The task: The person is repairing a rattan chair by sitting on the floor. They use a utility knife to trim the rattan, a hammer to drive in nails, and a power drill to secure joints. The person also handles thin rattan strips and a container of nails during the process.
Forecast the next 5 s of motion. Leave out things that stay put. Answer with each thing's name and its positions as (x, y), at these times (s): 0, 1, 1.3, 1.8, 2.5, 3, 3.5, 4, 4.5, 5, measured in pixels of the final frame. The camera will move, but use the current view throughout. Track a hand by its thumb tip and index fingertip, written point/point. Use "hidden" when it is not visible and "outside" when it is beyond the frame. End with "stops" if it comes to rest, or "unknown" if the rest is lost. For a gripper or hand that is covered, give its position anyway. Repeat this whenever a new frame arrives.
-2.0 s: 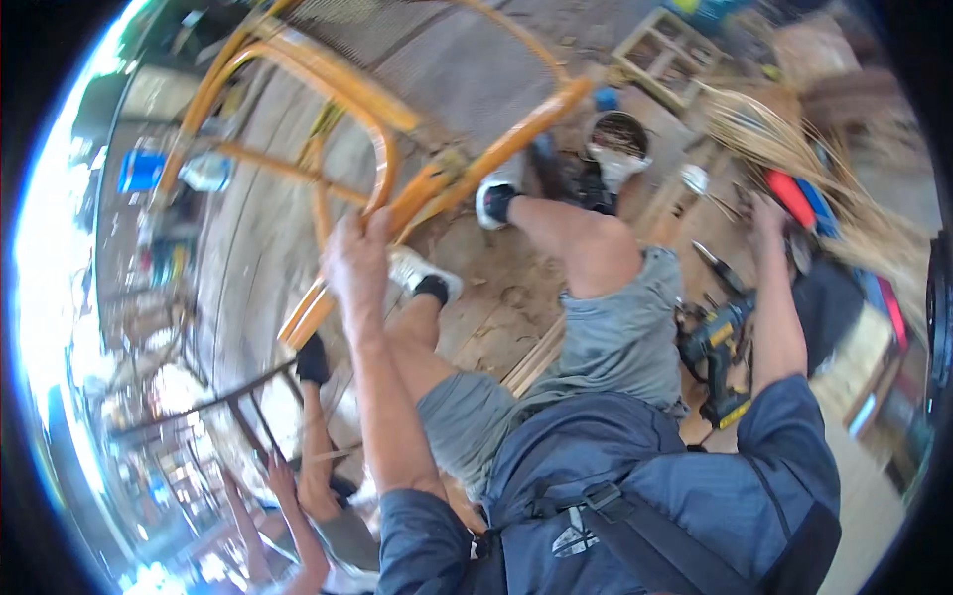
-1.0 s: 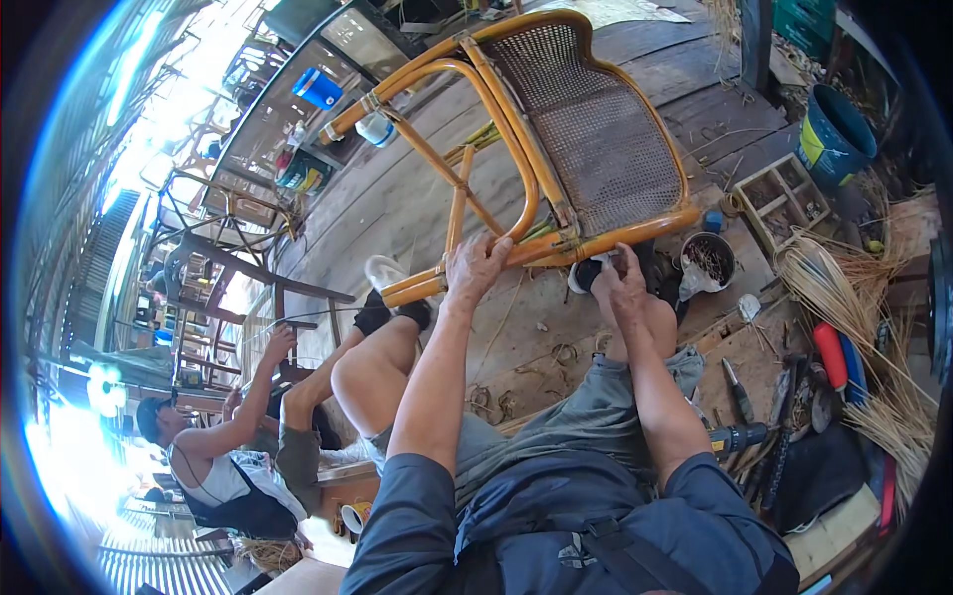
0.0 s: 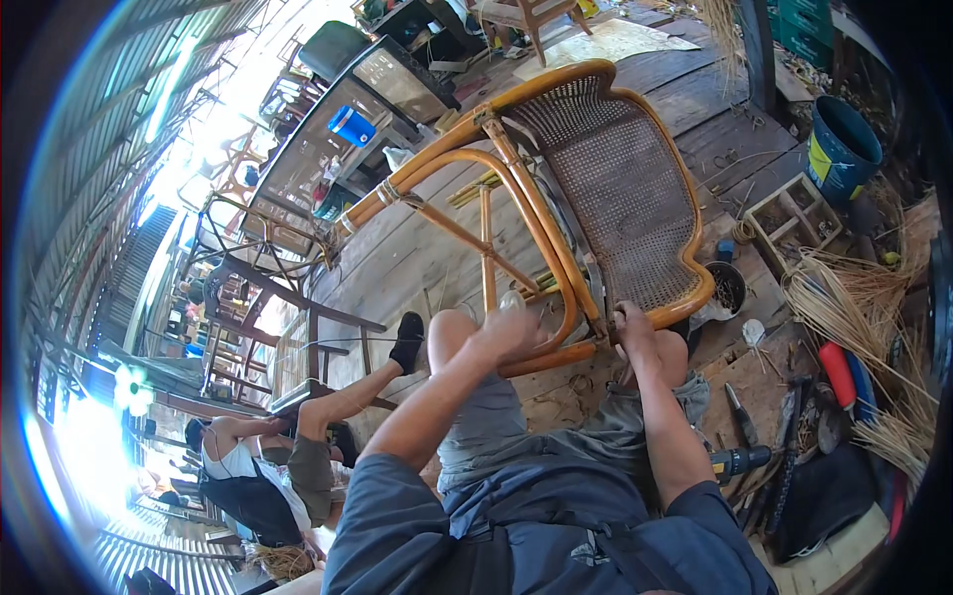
rattan chair: (551, 211) (551, 217) (552, 215) (553, 216) (561, 238) (578, 272) stops
gray and yellow cordless drill: (733, 463) (733, 463) (733, 463) (733, 463) (733, 463) (733, 463) (719, 474) (729, 495) (583, 467) (576, 456)
left hand: (544, 328)/(527, 325) (475, 142)/(453, 140) (475, 143)/(454, 141) (482, 136)/(473, 116) (484, 123)/(486, 107) (503, 199)/(495, 188) (596, 347)/(612, 358) (611, 388)/(640, 417) (578, 409)/(630, 456) (578, 404)/(615, 443)
right hand: (615, 311)/(617, 309) (610, 323)/(610, 331) (606, 323)/(603, 327) (610, 327)/(609, 327) (611, 320)/(610, 312) (730, 427)/(736, 419) (714, 491)/(753, 490) (707, 519)/(743, 504) (593, 503)/(619, 477) (580, 496)/(613, 465)

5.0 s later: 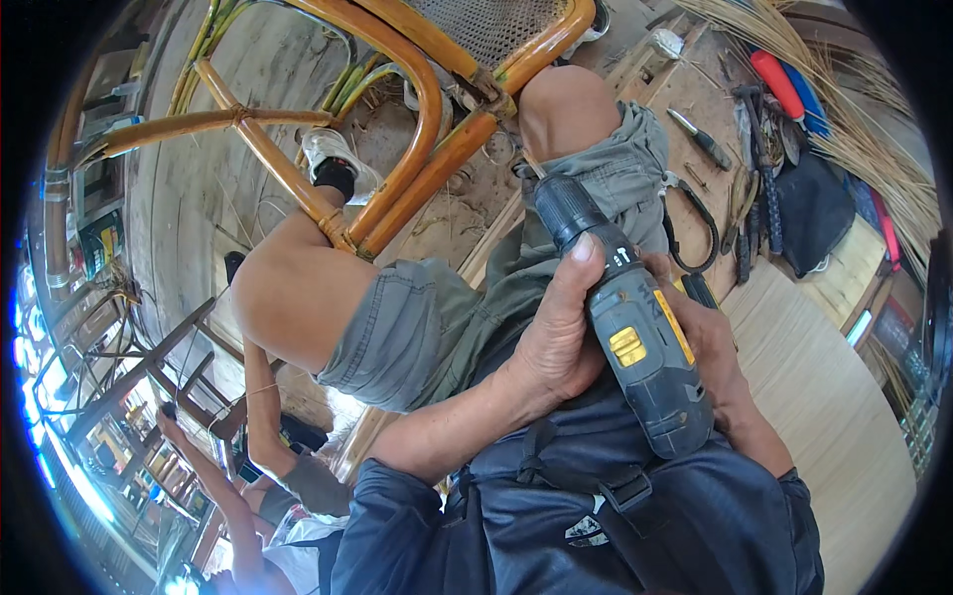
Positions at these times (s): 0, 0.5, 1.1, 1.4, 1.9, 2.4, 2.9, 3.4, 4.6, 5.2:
rattan chair: (387, 37) (387, 37) (387, 37) (387, 37) (387, 37) (387, 37) (387, 37) (387, 37) (307, 17) outside
gray and yellow cordless drill: (633, 320) (629, 319) (632, 317) (626, 321) (618, 324) (621, 325) (621, 322) (625, 317) (769, 237) (810, 187)
left hand: (578, 233)/(648, 257) (568, 224)/(648, 255) (557, 219)/(641, 248) (553, 224)/(640, 250) (549, 230)/(637, 253) (557, 229)/(639, 252) (561, 225)/(632, 249) (559, 210)/(635, 238) (457, 178)/(421, 131) (322, 86)/(283, 59)
right hand: (635, 348)/(638, 277) (636, 346)/(637, 276) (637, 335)/(640, 281) (630, 340)/(638, 281) (628, 340)/(635, 280) (627, 345)/(638, 290) (628, 344)/(635, 297) (634, 335)/(638, 295) (732, 296)/(756, 246) (776, 228)/(792, 189)

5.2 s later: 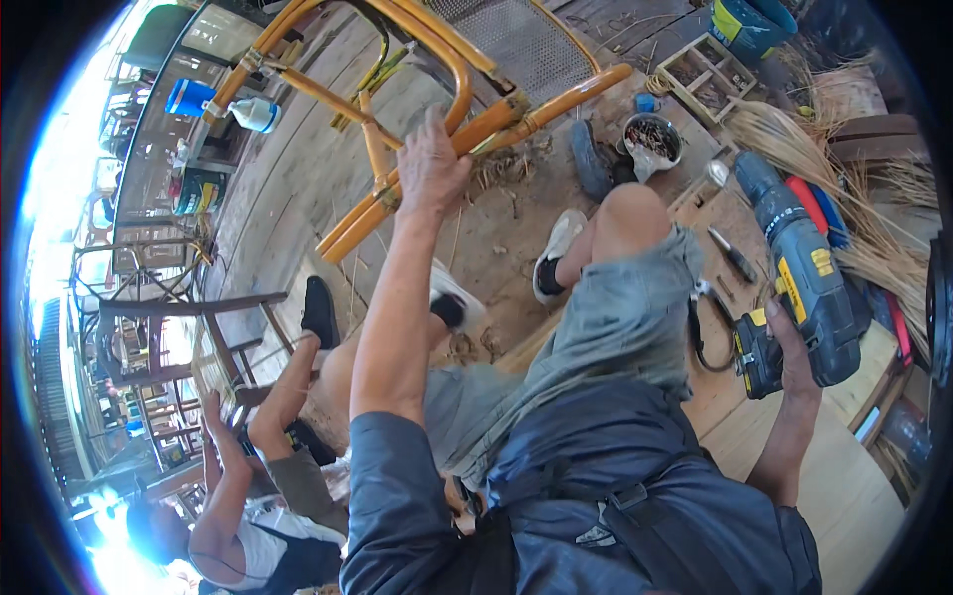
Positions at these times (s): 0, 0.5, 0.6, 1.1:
rattan chair: (424, 59) (402, 13) (410, 10) (440, 19)
gray and yellow cordless drill: (801, 275) (696, 145) (692, 147) (750, 194)
left hand: (466, 155)/(445, 124) (459, 115)/(430, 99) (494, 128)/(462, 108) (535, 153)/(496, 138)
right hand: (770, 309)/(787, 280) (686, 180)/(700, 170) (682, 179)/(696, 172) (745, 216)/(754, 215)

